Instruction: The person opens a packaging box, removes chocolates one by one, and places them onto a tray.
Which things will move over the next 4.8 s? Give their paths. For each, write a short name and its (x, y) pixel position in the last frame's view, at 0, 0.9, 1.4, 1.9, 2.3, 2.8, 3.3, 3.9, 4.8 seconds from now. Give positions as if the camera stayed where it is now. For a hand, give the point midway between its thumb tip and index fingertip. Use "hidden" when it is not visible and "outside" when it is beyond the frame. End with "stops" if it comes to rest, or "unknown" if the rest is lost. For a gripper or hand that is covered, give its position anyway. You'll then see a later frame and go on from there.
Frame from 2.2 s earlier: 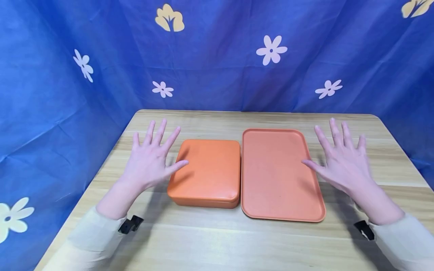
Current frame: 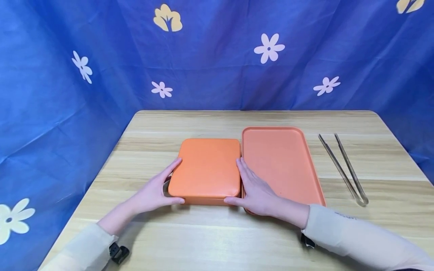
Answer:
orange square box lid: (207, 166) (206, 164) (206, 162) (207, 164) (207, 157) (207, 149) (206, 134) (209, 111) (210, 114)
left hand: (170, 179) (170, 179) (169, 178) (169, 177) (167, 167) (162, 148) (160, 134) (164, 110) (171, 107)
right hand: (220, 178) (217, 177) (221, 175) (228, 165) (229, 160) (233, 150) (233, 132) (231, 108) (227, 102)

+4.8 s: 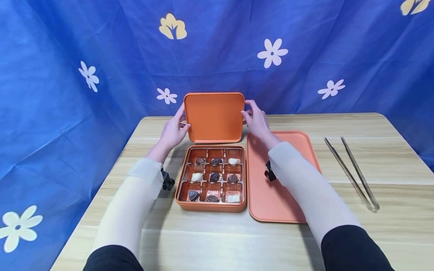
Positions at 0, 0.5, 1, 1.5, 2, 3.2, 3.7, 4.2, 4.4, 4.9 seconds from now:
orange square box lid: (214, 117) (216, 122) (217, 127) (218, 132) stops
left hand: (175, 112) (180, 118) (182, 126) (184, 131) (181, 131) (167, 168) (170, 175) stops
right hand: (231, 106) (230, 110) (229, 122) (229, 128) (232, 125) (302, 139) (337, 159) (338, 165) stops

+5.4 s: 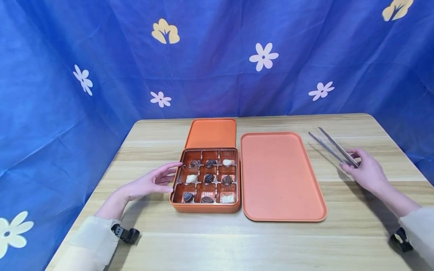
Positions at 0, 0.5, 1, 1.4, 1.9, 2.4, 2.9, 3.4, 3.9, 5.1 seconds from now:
metal tongs: (336, 151) (311, 134) (271, 132) (247, 133) (231, 129) (220, 133) (213, 134) (207, 137) stops
right hand: (334, 157) (308, 142) (274, 136) (247, 133) (223, 129) (211, 133) (204, 134) (196, 137) (197, 137) (201, 137)

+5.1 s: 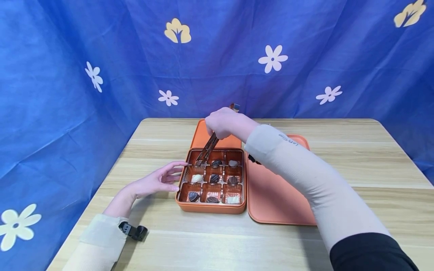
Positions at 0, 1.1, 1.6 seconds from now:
metal tongs: (215, 136) (227, 118) (271, 107)
brown oval chocolate: (199, 163) (201, 146) (236, 131)
right hand: (208, 136) (219, 119) (259, 109)

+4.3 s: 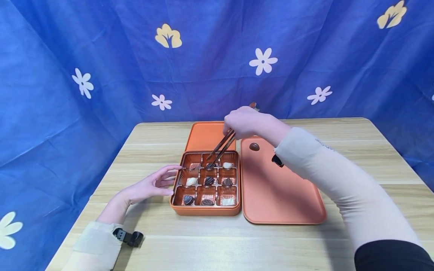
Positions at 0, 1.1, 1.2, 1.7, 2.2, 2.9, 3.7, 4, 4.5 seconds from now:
metal tongs: (231, 135) (226, 139) (228, 136) (243, 125) (288, 117) (303, 126) (294, 123) (280, 120) (258, 127)
dark ridged chocolate: (211, 166) (210, 164) (210, 163) (214, 149) (251, 136) (271, 144) stops
right hand: (220, 136) (216, 137) (218, 136) (233, 126) (275, 119) (291, 130) (283, 123) (269, 122) (247, 129)

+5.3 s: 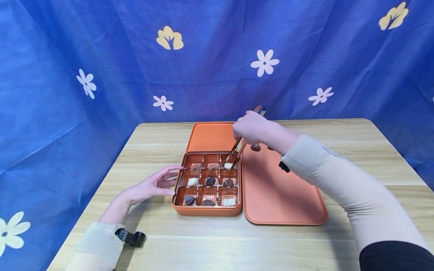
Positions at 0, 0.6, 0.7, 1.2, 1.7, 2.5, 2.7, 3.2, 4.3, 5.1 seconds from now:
metal tongs: (243, 139) (249, 134) (250, 132) (276, 122) (306, 124) (322, 129) (321, 128) (312, 127) (238, 138) (212, 149)
white chocolate: (229, 166) (229, 162) (228, 159) (242, 146) (270, 143) (288, 146) stops
right hand: (235, 138) (237, 135) (239, 133) (265, 123) (293, 126) (309, 131) (309, 131) (299, 129) (226, 139) (198, 147)

